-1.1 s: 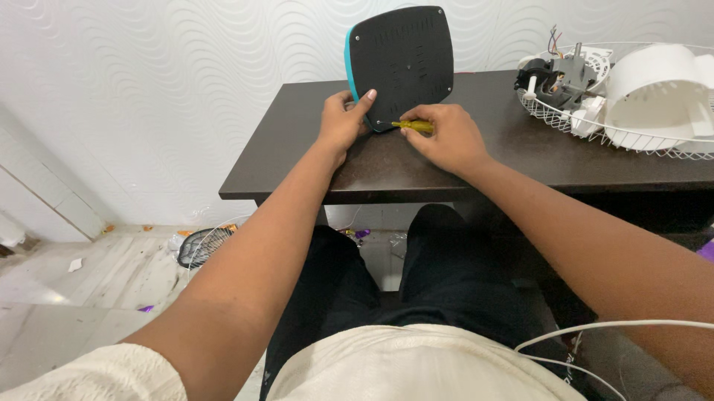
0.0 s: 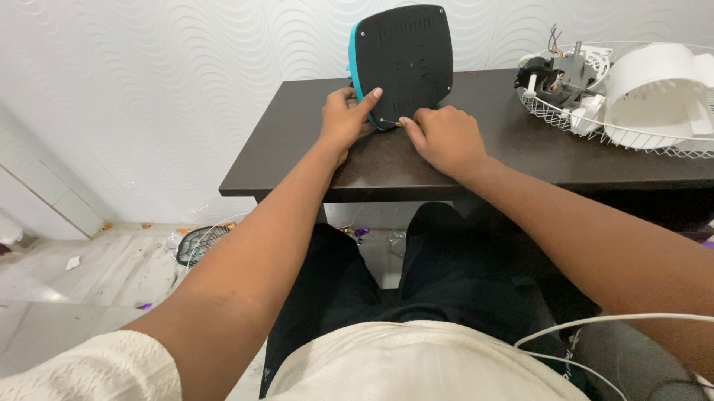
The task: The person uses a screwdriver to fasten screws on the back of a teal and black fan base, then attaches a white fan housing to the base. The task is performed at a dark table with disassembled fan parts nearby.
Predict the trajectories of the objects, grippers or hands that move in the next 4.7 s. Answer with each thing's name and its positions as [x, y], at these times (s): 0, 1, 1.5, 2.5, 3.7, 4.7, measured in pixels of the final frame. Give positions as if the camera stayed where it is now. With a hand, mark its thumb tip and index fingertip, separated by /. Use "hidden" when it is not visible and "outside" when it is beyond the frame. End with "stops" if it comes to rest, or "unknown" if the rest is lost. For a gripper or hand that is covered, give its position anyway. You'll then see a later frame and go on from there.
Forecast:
yellow screwdriver: [398, 124] [396, 123] hidden hidden [398, 122] [429, 104]
right hand: [402, 125]/[419, 129] [400, 127]/[417, 131] [401, 126]/[414, 124] [400, 131]/[411, 126] [408, 134]/[406, 121] [432, 109]/[430, 125]

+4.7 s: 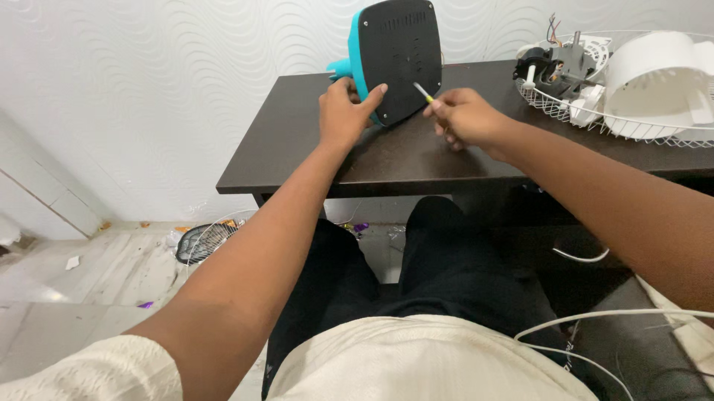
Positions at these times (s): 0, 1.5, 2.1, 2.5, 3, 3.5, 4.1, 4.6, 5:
teal and black fan base: [395, 60] [470, 44] stops
yellow screwdriver: [428, 98] [532, 73] [711, 59] outside [485, 39] [507, 79] [449, 106] [465, 94] [609, 25]
white plastic fan housing: [656, 85] [656, 85] [662, 75] [623, 12] [416, 82] [368, 72] [369, 87] [363, 90] [359, 101]
left hand: [385, 87]/[370, 93] [411, 104]/[406, 85] [473, 61]/[473, 54] [479, 53]/[472, 23] [401, 115]/[372, 24] [359, 83]/[320, 69] [336, 68]/[341, 88] [338, 76]/[317, 76] [331, 86]/[308, 79]
right hand: [432, 103]/[429, 119] [510, 89]/[532, 72] [672, 56]/[687, 82] outside/[676, 11] [462, 50]/[477, 70] [493, 81]/[481, 106] [421, 122]/[426, 110] [441, 102]/[440, 100] [568, 56]/[581, 27]

